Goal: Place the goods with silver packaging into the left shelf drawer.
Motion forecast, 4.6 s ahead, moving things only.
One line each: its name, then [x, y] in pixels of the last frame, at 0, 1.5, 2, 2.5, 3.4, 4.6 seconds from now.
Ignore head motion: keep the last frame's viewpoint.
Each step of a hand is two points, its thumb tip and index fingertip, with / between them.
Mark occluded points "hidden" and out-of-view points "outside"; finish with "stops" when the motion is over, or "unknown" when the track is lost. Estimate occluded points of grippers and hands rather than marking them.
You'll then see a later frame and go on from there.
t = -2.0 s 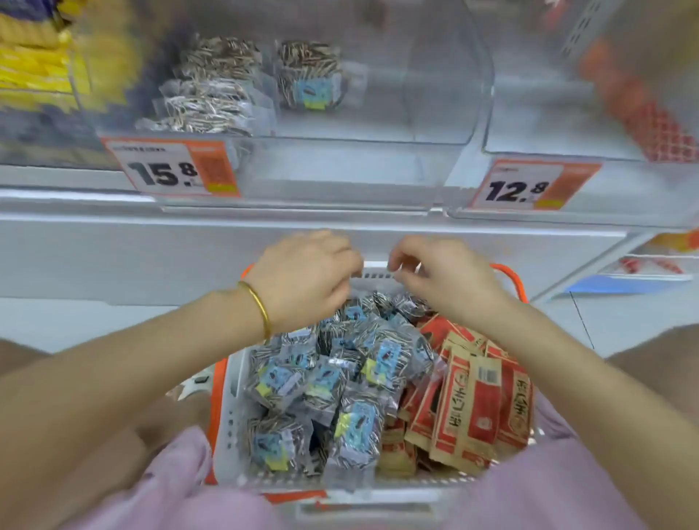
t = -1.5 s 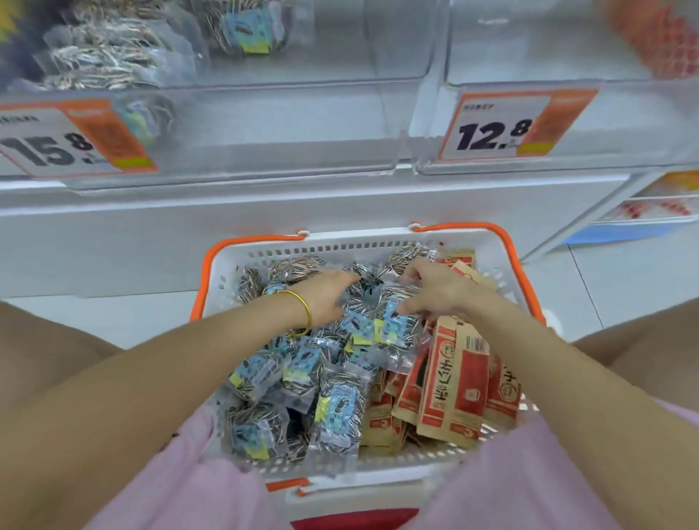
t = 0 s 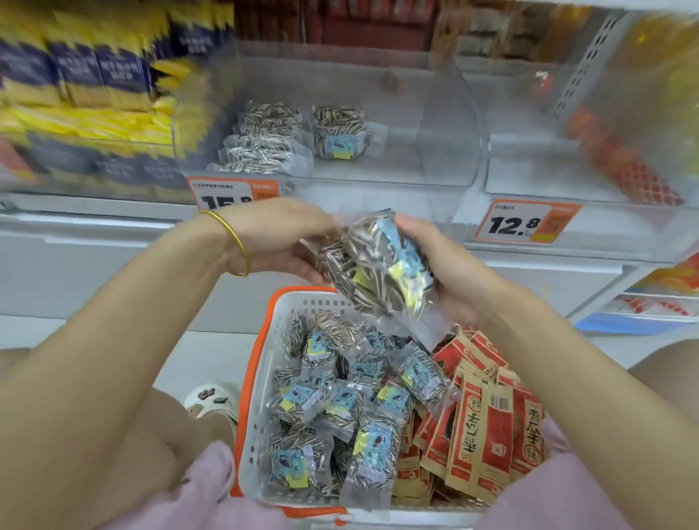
silver sunflower seed packet: [395, 262] [337, 158] stops
silver sunflower seed packet: [421, 375] [421, 375] [421, 375] [421, 375] [412, 336] [412, 318]
silver sunflower seed packet: [341, 331] [341, 331] [341, 331] [341, 331] [362, 311] [365, 329]
left hand: [351, 215]/[348, 239] [296, 153]/[284, 126] [295, 147]/[285, 122] [340, 217]/[349, 224] [361, 300]/[352, 299] [363, 328]/[367, 308]
right hand: [384, 216]/[359, 240] [312, 157]/[314, 113] [316, 158]/[317, 108] [397, 218]/[380, 214] [412, 334]/[418, 314] [411, 313]/[407, 301]

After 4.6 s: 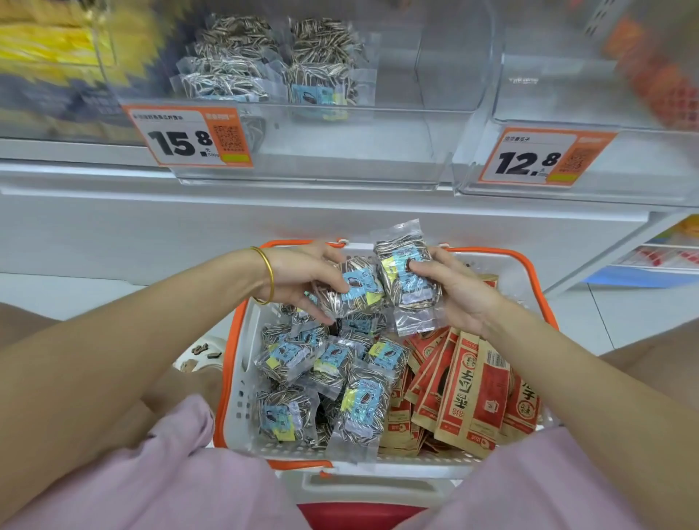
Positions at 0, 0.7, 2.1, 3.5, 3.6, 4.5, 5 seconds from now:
silver sunflower seed packet: [406, 275] [402, 171] [312, 109] [317, 114] stops
silver sunflower seed packet: [352, 287] [353, 201] hidden hidden hidden hidden hidden
silver sunflower seed packet: hidden [358, 324] [358, 324] [369, 311] [369, 300] [375, 267] outside
silver sunflower seed packet: hidden [309, 302] [309, 302] [320, 295] [321, 297] [336, 259] outside
left hand: [349, 287]/[355, 265] [343, 131]/[351, 156] [250, 99]/[267, 82] [334, 311]/[301, 282] [332, 316]/[299, 287] [325, 287]/[327, 239] [128, 29]/outside
right hand: [403, 270]/[400, 257] [377, 147]/[380, 158] [316, 134]/[294, 58] [378, 307]/[387, 299] [381, 301]/[388, 295] [358, 282]/[376, 264] outside

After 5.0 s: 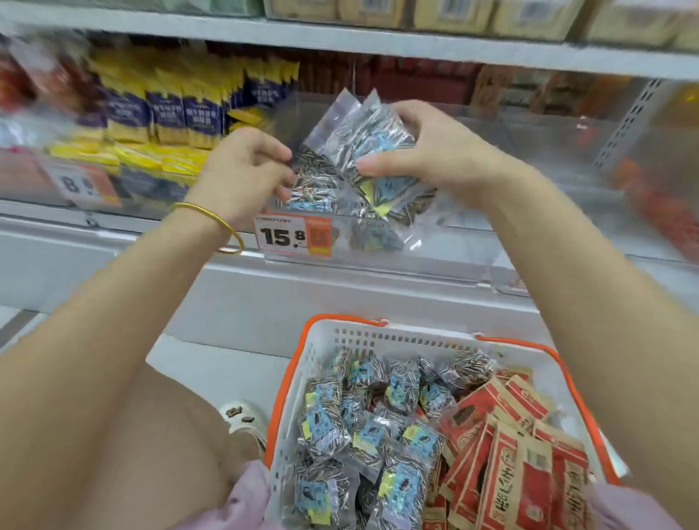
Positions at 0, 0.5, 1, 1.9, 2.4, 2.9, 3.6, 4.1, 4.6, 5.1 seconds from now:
silver sunflower seed packet: [380, 158] [361, 180] [356, 176] [380, 227] [379, 237] [379, 237] stops
silver sunflower seed packet: [342, 137] [321, 171] [317, 165] hidden hidden hidden hidden hidden hidden hidden
silver sunflower seed packet: [467, 369] [467, 369] [467, 369] [467, 369] [467, 369] [467, 369] [467, 369] [467, 369] [455, 363] [443, 368]
silver sunflower seed packet: [402, 385] [402, 385] [402, 385] [402, 385] [402, 385] [402, 385] [402, 385] [402, 385] [404, 382] [392, 365]
left hand: [278, 170]/[286, 153] [299, 147]/[297, 139] [301, 153]/[309, 163] [319, 212]/[305, 210] [360, 215]/[359, 216] [363, 213]/[346, 216] [364, 185]/[362, 187] [375, 365]/[371, 372] [387, 380]/[402, 360] [399, 365]/[389, 341]
right hand: [343, 167]/[361, 124] [337, 179]/[330, 183] [328, 176]/[324, 178] [350, 219]/[347, 198] [380, 233]/[392, 210] [400, 234]/[417, 207] [419, 224]/[442, 195] [468, 364]/[455, 352] [472, 367]/[472, 347] [459, 359]/[456, 347]

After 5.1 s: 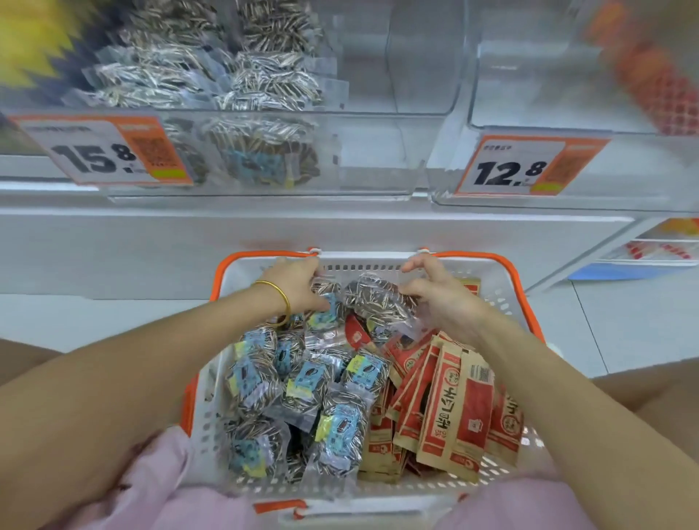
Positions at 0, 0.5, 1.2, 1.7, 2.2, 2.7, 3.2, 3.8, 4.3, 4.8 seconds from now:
silver sunflower seed packet: [379, 302] [351, 311] [368, 308] [348, 298] [380, 232] outside [345, 38] [339, 51] [350, 40] [350, 40]
silver sunflower seed packet: [324, 304] [294, 300] [314, 300] [315, 286] [320, 222] hidden hidden hidden hidden hidden
left hand: [332, 303]/[320, 276] [302, 283]/[297, 265] [314, 291]/[311, 269] [351, 290]/[329, 250] [396, 210]/[386, 171] [293, 15]/[284, 5] [306, 44]/[290, 14] [307, 40]/[287, 16] [294, 156]/[320, 149] [296, 296]/[303, 283]
right hand: [397, 289]/[394, 276] [376, 332]/[348, 288] [383, 294]/[380, 300] [357, 324]/[364, 324] [345, 274]/[337, 169] [337, 15]/outside [366, 72]/outside [361, 61]/outside [367, 116]/[339, 93] [394, 309]/[359, 275]

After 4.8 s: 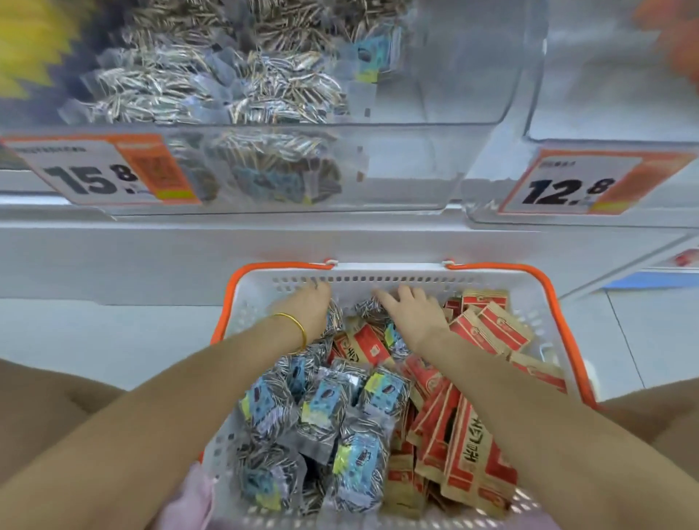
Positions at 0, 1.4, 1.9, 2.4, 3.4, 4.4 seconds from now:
silver sunflower seed packet: [374, 309] [402, 329] [385, 320] [407, 298] outside [388, 92]
silver sunflower seed packet: [325, 319] [347, 325] [338, 315] [348, 316] [349, 8] hidden
left hand: [313, 309]/[319, 294] [354, 291]/[348, 302] [344, 298]/[345, 290] [346, 298]/[347, 301] outside [315, 60]/[305, 25]
right hand: [416, 322]/[378, 285] [390, 290]/[395, 281] [396, 323]/[400, 317] [397, 283]/[417, 270] outside [361, 119]/[363, 19]

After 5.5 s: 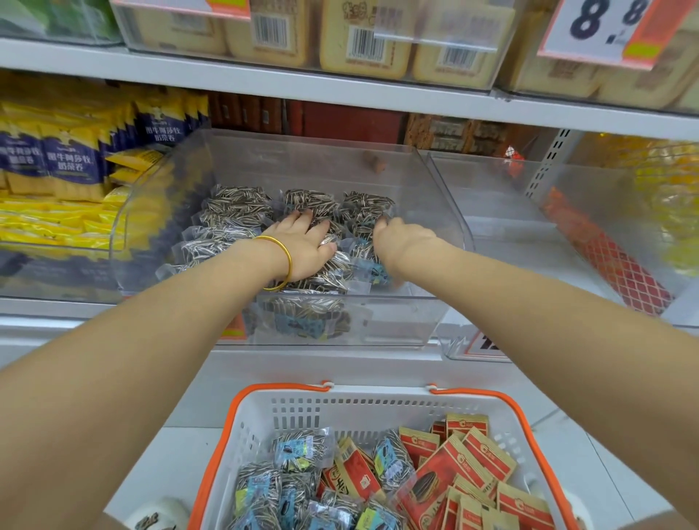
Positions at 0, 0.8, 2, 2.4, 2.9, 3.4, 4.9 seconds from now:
silver sunflower seed packet: [377, 266] [376, 246] stops
silver sunflower seed packet: [391, 459] [391, 459] [410, 436] [404, 450] [385, 465] [419, 296] [387, 307]
silver sunflower seed packet: [300, 449] [300, 449] [321, 427] [305, 474] [331, 475] [376, 321] hidden
left hand: [333, 240]/[326, 217] [306, 435]/[301, 434] [348, 408]/[331, 389] [315, 463]/[339, 439] [345, 447]/[346, 441] [335, 252]/[340, 263] [304, 274]/[337, 245]
right hand: [401, 259]/[391, 222] [404, 440]/[403, 437] [414, 439]/[428, 437] [413, 456]/[395, 444] [391, 488]/[383, 429] [423, 309]/[405, 271] [371, 295]/[358, 269]

